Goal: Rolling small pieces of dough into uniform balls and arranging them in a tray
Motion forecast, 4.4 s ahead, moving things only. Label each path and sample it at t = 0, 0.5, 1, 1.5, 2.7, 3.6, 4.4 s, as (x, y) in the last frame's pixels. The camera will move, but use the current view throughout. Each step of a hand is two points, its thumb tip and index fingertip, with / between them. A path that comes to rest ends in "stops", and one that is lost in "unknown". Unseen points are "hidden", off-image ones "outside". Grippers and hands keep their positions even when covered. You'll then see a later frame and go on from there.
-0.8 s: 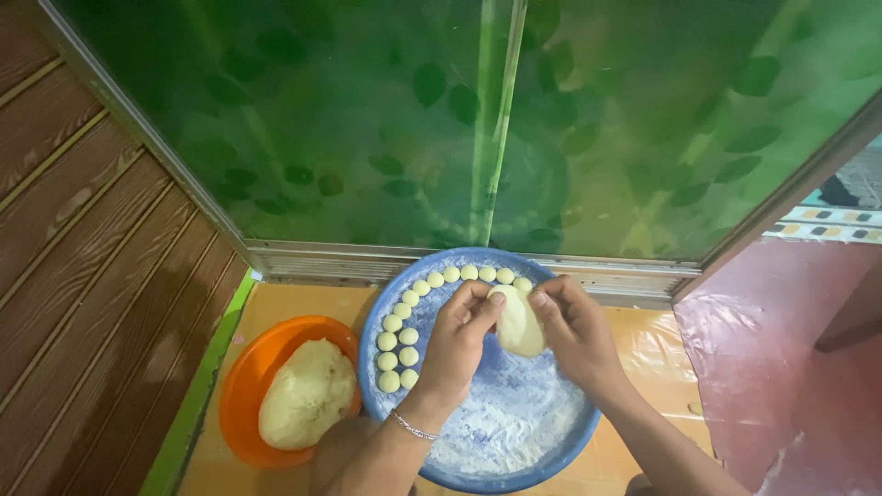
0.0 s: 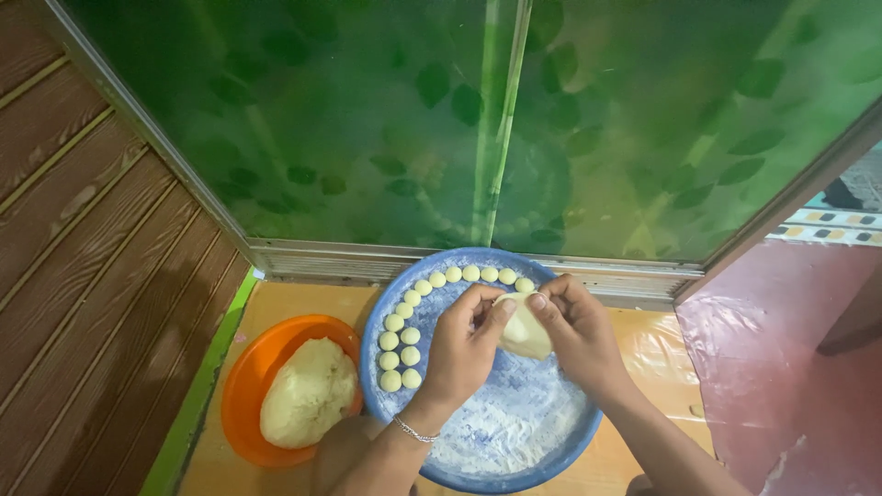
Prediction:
flattened piece of dough: (524, 325) (528, 321) (513, 322) (507, 341) (504, 345) (507, 324) (530, 336)
left hand: (511, 302)/(517, 307) (516, 307)/(518, 312) (501, 293)/(505, 302) (521, 309)/(519, 317) (514, 327)/(519, 322) (513, 319)/(517, 322) (518, 330)/(517, 331)
right hand: (539, 297)/(537, 307) (541, 297)/(541, 301) (537, 300)/(527, 315) (540, 299)/(515, 316) (531, 308)/(512, 304) (535, 303)/(520, 296) (528, 308)/(536, 309)

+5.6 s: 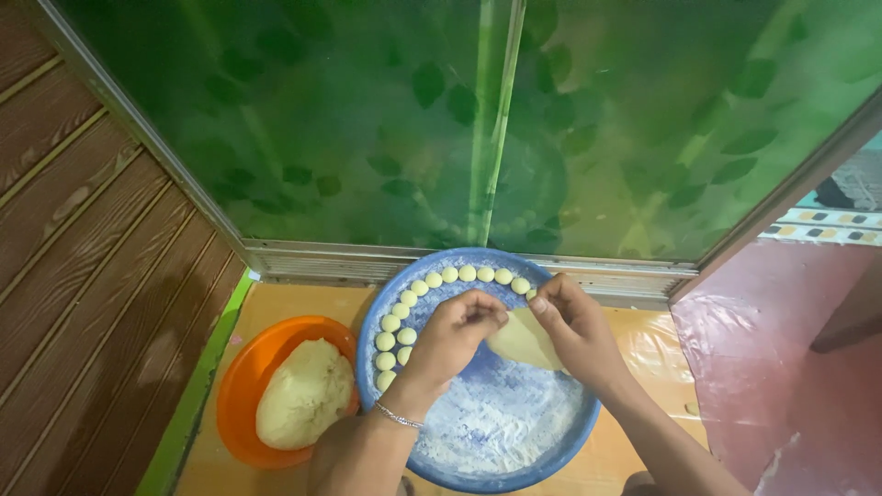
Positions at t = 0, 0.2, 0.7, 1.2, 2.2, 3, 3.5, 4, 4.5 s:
flattened piece of dough: (525, 338) (503, 332) (520, 333) (505, 342) (517, 324) (507, 336) (501, 339) (535, 333) (505, 351)
left hand: (504, 314)/(508, 310) (507, 308)/(507, 305) (507, 310)/(509, 306) (511, 310)/(513, 312) (510, 302)/(509, 295) (505, 305)/(502, 304) (511, 308)/(511, 312) (513, 325)/(515, 328) (513, 312)/(517, 321)
right hand: (536, 300)/(536, 310) (542, 288)/(518, 300) (537, 298)/(530, 307) (522, 305)/(505, 318) (541, 296)/(533, 311) (524, 304)/(515, 322) (546, 287)/(521, 306) (548, 292)/(541, 301) (521, 298)/(502, 314)

